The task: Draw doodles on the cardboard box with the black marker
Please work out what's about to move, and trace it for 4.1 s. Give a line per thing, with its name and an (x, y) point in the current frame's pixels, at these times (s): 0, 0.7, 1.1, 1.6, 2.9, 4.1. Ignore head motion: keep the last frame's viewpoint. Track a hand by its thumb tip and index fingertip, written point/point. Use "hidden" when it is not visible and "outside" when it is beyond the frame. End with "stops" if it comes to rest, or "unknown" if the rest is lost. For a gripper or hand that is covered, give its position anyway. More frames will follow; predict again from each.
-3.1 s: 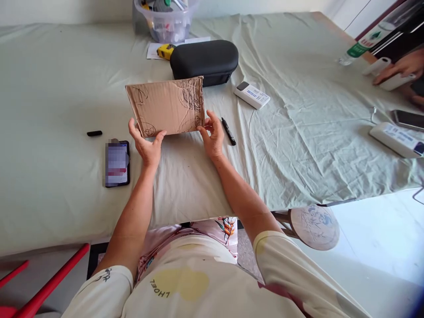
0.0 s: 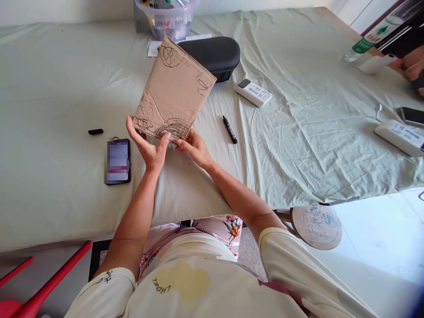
brown cardboard box with doodles: (174, 92) (176, 104) (181, 108) (179, 109) (174, 118) (175, 107)
left hand: (167, 132)/(125, 115) (184, 143)/(166, 125) (170, 138)/(167, 129) (165, 141)/(156, 129) (144, 131)/(138, 127) (174, 134)/(141, 120)
right hand: (174, 138)/(183, 142) (184, 127)/(188, 134) (218, 109)/(216, 114) (208, 124)/(209, 123) (213, 114)/(211, 107) (188, 129)/(205, 109)

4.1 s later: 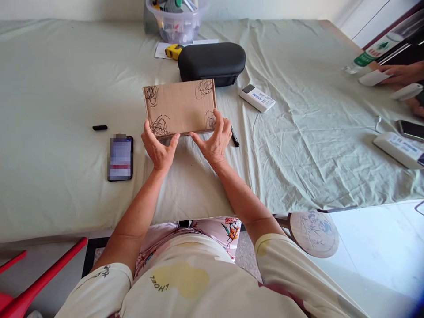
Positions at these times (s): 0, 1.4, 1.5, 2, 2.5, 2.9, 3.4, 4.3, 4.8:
brown cardboard box with doodles: (180, 108) (178, 114) (180, 114) (183, 115) (185, 115) (183, 115) (172, 112) (175, 112) (177, 110)
left hand: (177, 134)/(146, 118) (180, 139)/(175, 123) (178, 138)/(175, 123) (162, 132)/(160, 122) (177, 139)/(175, 127) (161, 131)/(164, 124) (177, 137)/(175, 125) (184, 142)/(178, 127) (169, 134)/(170, 129)
right hand: (192, 129)/(210, 111) (210, 123)/(206, 117) (212, 122)/(208, 117) (183, 147)/(175, 139) (206, 125)/(203, 114) (213, 120)/(214, 119) (182, 147)/(186, 149) (205, 125)/(210, 110) (202, 129)/(202, 126)

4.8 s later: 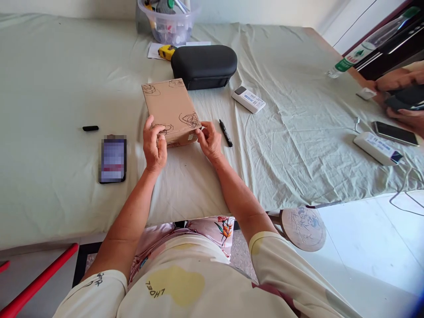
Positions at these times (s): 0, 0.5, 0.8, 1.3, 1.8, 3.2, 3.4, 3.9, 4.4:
brown cardboard box with doodles: (171, 110) (170, 110) (169, 106) (170, 98) (172, 102) (173, 104) (174, 105) (175, 104) (172, 100)
left hand: (163, 134)/(164, 129) (157, 128)/(155, 118) (158, 129)/(154, 118) (165, 131)/(153, 117) (165, 131)/(152, 116) (168, 131)/(154, 117) (167, 131)/(154, 117) (167, 130)/(156, 117) (176, 137)/(150, 115)
right hand: (196, 129)/(196, 127) (194, 128)/(196, 133) (194, 129)/(197, 133) (191, 131)/(199, 131) (190, 135)/(200, 135) (190, 131)/(201, 136) (190, 131)/(201, 135) (190, 130)/(200, 135) (204, 123)/(205, 129)

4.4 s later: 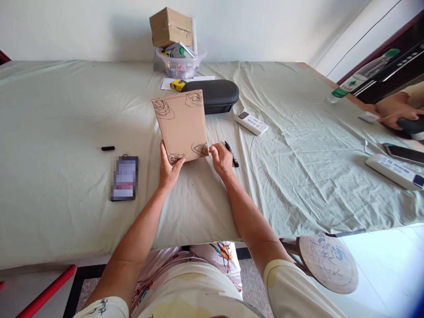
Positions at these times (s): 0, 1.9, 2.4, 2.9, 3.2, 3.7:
black marker: (232, 155) (192, 167) (194, 166) (184, 167) (206, 158) (223, 144)
right hand: (210, 145)/(210, 151) (184, 167)/(181, 164) (186, 166)/(182, 164) (181, 171)/(174, 167) (199, 158)/(196, 152) (213, 152)/(218, 144)

